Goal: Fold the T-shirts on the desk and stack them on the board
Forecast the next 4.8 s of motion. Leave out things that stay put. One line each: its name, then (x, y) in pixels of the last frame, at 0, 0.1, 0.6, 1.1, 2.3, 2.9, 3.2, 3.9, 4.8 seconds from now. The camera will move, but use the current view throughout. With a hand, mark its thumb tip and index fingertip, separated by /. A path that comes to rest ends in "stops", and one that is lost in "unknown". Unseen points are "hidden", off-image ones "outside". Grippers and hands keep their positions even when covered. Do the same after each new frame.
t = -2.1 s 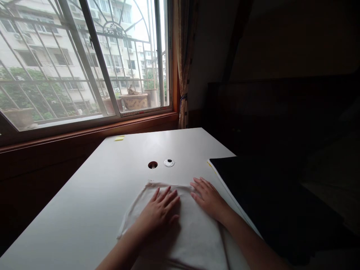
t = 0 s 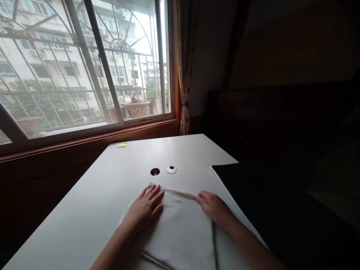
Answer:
white T-shirt: (175, 227) (175, 227) (173, 229) (188, 229) (174, 221) (176, 229) (176, 228) (235, 215) (278, 199)
left hand: (161, 206)/(165, 191) (160, 205)/(163, 190) (136, 191)/(140, 183) (181, 262)/(190, 231) (150, 195)/(149, 183) (154, 198)/(154, 188) (156, 198)/(159, 189) (188, 187)/(191, 180) (259, 216)/(260, 200)
right hand: (199, 198)/(198, 202) (199, 198)/(199, 202) (203, 197)/(203, 202) (204, 197)/(202, 196) (193, 206)/(192, 203) (194, 210)/(200, 210) (193, 211)/(197, 208) (245, 194)/(244, 187) unknown

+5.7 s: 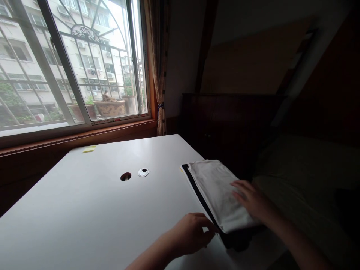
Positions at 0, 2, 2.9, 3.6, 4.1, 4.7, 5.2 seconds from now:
left hand: (210, 235)/(220, 235) (136, 221)/(143, 214) (134, 224)/(137, 202) (140, 243)/(141, 208) unknown

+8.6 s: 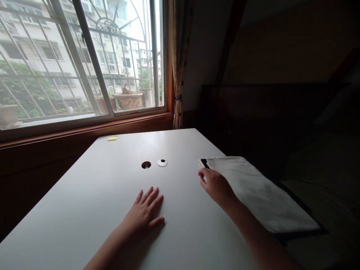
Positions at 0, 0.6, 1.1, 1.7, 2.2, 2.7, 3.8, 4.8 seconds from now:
white T-shirt: (256, 191) (256, 191) (253, 191) (250, 191) (126, 189) (147, 195) (154, 197) (156, 199)
right hand: (205, 178)/(199, 177) (220, 175)/(217, 170) (218, 174)/(216, 174) (210, 166)/(208, 167) (176, 146)/(175, 144) (171, 195)/(173, 193) (172, 198)/(179, 193) (175, 205)/(174, 198)

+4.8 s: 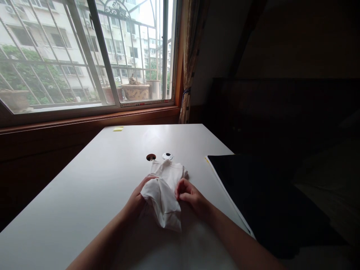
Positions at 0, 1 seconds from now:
left hand: (154, 188)/(159, 180) (149, 183)/(154, 171)
right hand: (180, 199)/(180, 193) (172, 201)/(170, 183)

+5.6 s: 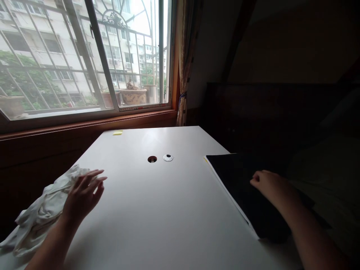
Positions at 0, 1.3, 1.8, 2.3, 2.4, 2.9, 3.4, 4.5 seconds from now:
black T-shirt with pink print: (256, 194) (89, 213) (115, 201) (152, 186) (151, 185) (144, 188) (150, 182) (152, 199)
right hand: (250, 178)/(253, 181) (124, 229)/(127, 195) (165, 165)/(166, 172) (175, 161)/(175, 166) (173, 162)/(173, 167) (170, 166)/(170, 171) (201, 153)/(198, 159) (163, 181)/(158, 180)

